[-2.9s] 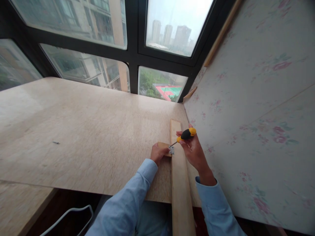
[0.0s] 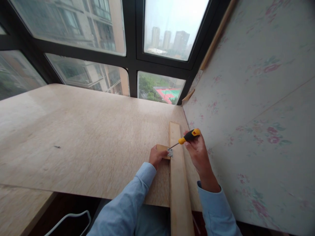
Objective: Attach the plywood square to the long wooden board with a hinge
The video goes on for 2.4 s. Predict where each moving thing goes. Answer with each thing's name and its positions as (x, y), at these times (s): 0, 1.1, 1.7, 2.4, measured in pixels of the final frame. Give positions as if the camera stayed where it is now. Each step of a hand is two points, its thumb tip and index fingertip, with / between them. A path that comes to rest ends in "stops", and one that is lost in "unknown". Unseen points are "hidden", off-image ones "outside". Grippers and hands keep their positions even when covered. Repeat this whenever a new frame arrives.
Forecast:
right hand: (185, 140)/(194, 128) (183, 144)/(193, 130) (180, 141)/(185, 128) (178, 138)/(187, 127)

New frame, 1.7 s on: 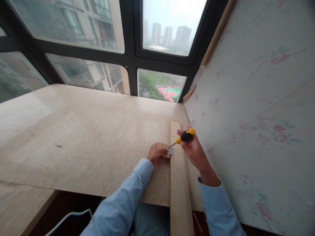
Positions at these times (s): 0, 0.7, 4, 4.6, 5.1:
yellow and black screwdriver: (185, 136) (184, 135) (187, 151) stops
small metal screw: (59, 146) (59, 146) (59, 152) (123, 148) (171, 156)
right hand: (180, 140)/(184, 127) (178, 137)/(187, 126) (61, 152)/(70, 154) (125, 149)/(130, 148) (171, 155)/(173, 151)

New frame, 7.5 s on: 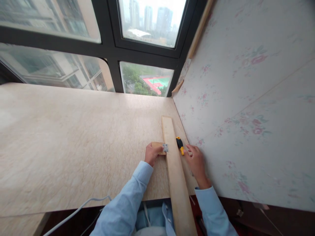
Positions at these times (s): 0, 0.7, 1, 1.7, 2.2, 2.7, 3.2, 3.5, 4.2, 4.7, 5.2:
yellow and black screwdriver: (181, 146) (189, 142) (196, 137) (191, 137) (191, 136) (192, 137) (199, 137) (193, 136) (190, 135) (186, 132) (186, 138)
right hand: (184, 150)/(183, 145) (190, 145)/(186, 145) (191, 142)/(191, 137) (185, 140)/(186, 135) (184, 140)/(185, 135) (185, 141)/(186, 136) (191, 141)/(192, 136) (185, 140)/(187, 134) (183, 139)/(185, 135) (178, 136)/(181, 134) (174, 141)/(180, 138)

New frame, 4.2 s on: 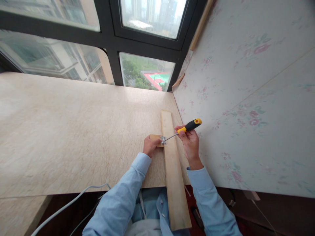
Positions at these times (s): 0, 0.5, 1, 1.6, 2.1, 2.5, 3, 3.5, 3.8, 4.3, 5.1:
yellow and black screwdriver: (188, 127) (184, 124) (183, 130) (173, 126) (178, 127) (181, 128) (181, 130) (181, 131) (180, 132) (181, 133) (185, 132)
right hand: (181, 131)/(183, 127) (175, 128)/(179, 126) (172, 132)/(178, 130) (169, 131)/(172, 124) (174, 132)/(178, 120) (172, 131)/(181, 120) (173, 133)/(182, 123) (172, 134)/(186, 120) (175, 136)/(187, 119) (175, 136)/(188, 119) (178, 137)/(190, 120)

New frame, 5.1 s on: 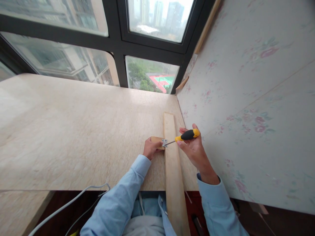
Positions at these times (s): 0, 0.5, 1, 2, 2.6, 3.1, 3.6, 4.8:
yellow and black screwdriver: (186, 136) (184, 138) (185, 136) (183, 131) (177, 132) (180, 133) (183, 133) (184, 136)
right hand: (179, 140)/(192, 123) (175, 141)/(193, 121) (176, 140)/(193, 121) (178, 135)/(182, 127) (173, 138)/(172, 129) (172, 138)/(175, 130) (173, 136)/(178, 131) (177, 139)/(181, 129)

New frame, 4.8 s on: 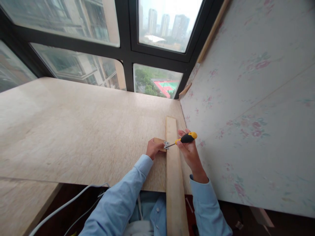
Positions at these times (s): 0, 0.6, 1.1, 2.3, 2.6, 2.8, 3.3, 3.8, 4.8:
yellow and black screwdriver: (185, 138) (182, 135) (184, 138) (184, 138) (200, 136) (190, 140) (184, 148) (185, 151) (185, 145)
left hand: (165, 144)/(161, 141) (165, 144)/(161, 141) (165, 144)/(161, 141) (163, 144)/(161, 139) (162, 143)/(160, 140) (162, 143)/(160, 141) (159, 144)/(154, 139) stops
right hand: (178, 141)/(183, 131) (178, 141)/(181, 131) (177, 142)/(183, 131) (176, 140)/(183, 139) (193, 137)/(195, 137) (186, 143)/(188, 145) (182, 151)/(184, 151) (184, 155)/(186, 152) (170, 176)/(178, 164)

